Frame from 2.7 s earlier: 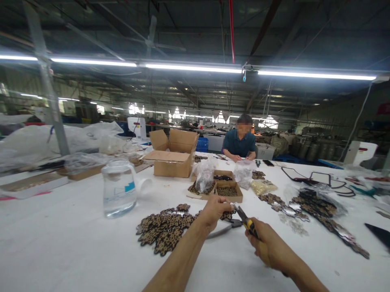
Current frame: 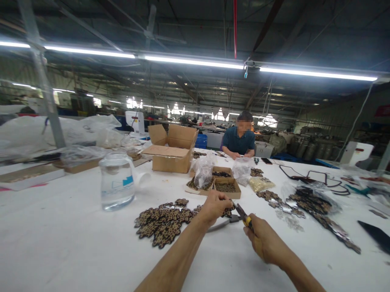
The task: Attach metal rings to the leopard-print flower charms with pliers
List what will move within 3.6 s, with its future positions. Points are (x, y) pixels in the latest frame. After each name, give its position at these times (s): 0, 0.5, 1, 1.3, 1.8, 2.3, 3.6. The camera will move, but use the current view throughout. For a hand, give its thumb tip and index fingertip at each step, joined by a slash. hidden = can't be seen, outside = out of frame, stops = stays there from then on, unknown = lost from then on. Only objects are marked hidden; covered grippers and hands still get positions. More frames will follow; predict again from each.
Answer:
yellow and black pliers: (247, 221) (248, 218) (266, 236) (268, 245) (270, 249) (269, 253) (267, 249)
leopard-print flower charm: (227, 212) (225, 210) (222, 205) (225, 206) (189, 209) (159, 222) hidden
left hand: (234, 204)/(232, 207) (232, 202)/(229, 204) (227, 200)/(225, 201) (229, 199)/(227, 201) (198, 205)/(198, 200) (170, 214)/(173, 212) (166, 240)/(162, 225)
right hand: (248, 228)/(249, 230) (248, 226)/(249, 226) (254, 222)/(256, 227) (255, 228)/(258, 232) (259, 231)/(260, 231) (259, 234)/(259, 232) (262, 240)/(262, 235)

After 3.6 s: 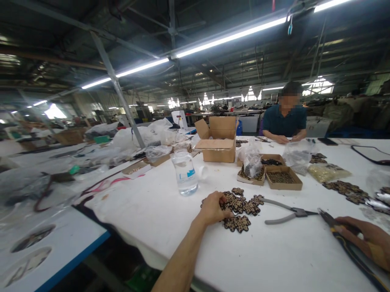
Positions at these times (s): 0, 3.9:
yellow and black pliers: (350, 241) (362, 226)
left hand: (234, 216)/(227, 204) (281, 186)/(281, 184)
right hand: (339, 230)/(334, 223) outside

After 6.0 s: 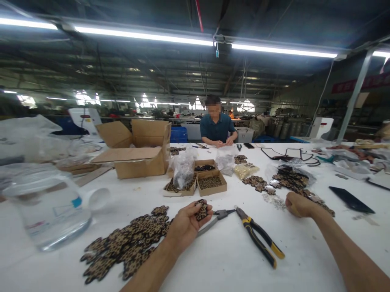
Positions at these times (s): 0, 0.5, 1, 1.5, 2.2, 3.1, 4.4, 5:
gray round-nose pliers: (215, 217) (215, 217) (215, 217) (215, 217) (215, 217) (222, 223) (254, 208) (254, 197)
leopard-print flower charm: (202, 210) (205, 230) (213, 232) (211, 232) hidden hidden (212, 204) hidden
small metal ring: hidden (229, 204) (223, 214) hidden hidden hidden hidden hidden
left hand: (203, 205)/(205, 202) (217, 212)/(212, 222) (224, 220)/(223, 222) (222, 219)/(220, 221) (210, 236)/(212, 239) (211, 241)/(213, 244) (218, 187)/(218, 192) unknown

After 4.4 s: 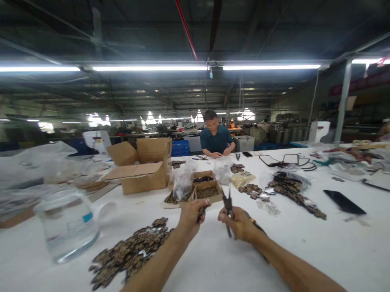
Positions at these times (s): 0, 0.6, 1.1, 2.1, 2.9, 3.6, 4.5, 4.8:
gray round-nose pliers: (229, 213) (231, 204) (233, 197) (222, 217) (206, 239) (204, 243) stops
leopard-print flower charm: (200, 213) hidden hidden (205, 227) (192, 219) (194, 220) hidden hidden

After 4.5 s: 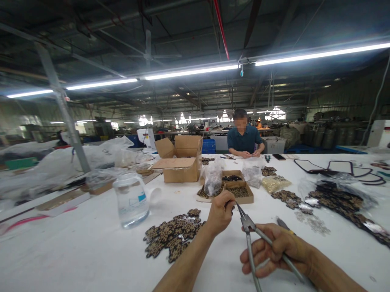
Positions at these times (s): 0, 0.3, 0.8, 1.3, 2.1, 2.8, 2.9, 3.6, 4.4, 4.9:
gray round-nose pliers: (253, 237) (254, 237) (254, 234) (253, 234) (252, 237) (252, 239) (252, 239) (252, 240) (260, 228) (252, 239)
leopard-print flower charm: hidden hidden (232, 212) (229, 214) (228, 215) (226, 217) (226, 217) (231, 225) (236, 234) (233, 231)
left hand: (234, 202)/(238, 205) (235, 202)/(239, 207) (237, 201)/(237, 200) (237, 202)/(240, 200) (236, 204)/(238, 203) (234, 203)/(237, 204) (234, 203)/(237, 204) (234, 203)/(236, 205) (246, 215)/(246, 212) (237, 200)/(237, 199)
right hand: (279, 265)/(246, 235) (280, 265)/(246, 235) (278, 261)/(245, 230) (276, 263)/(243, 231) (276, 268)/(242, 234) (276, 271)/(242, 236) (276, 270)/(242, 236) (272, 271)/(242, 238) (270, 248)/(250, 223) (266, 266)/(242, 239)

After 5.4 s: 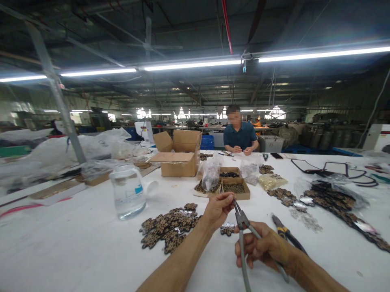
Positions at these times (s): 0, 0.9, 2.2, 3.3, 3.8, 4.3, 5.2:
gray round-nose pliers: (248, 234) (247, 234) (264, 211) (266, 212) stops
left hand: (233, 197)/(234, 194) (234, 197)/(235, 197) (259, 235)/(249, 211) (260, 236)/(253, 214) (260, 237)/(254, 214) (262, 237)/(250, 215) (262, 237)/(251, 219)
right hand: (260, 258)/(237, 232) (257, 257)/(238, 231) (250, 214)/(256, 212) (250, 212)/(256, 213) (249, 212)/(256, 212) (253, 211)/(257, 213) (252, 209)/(258, 214)

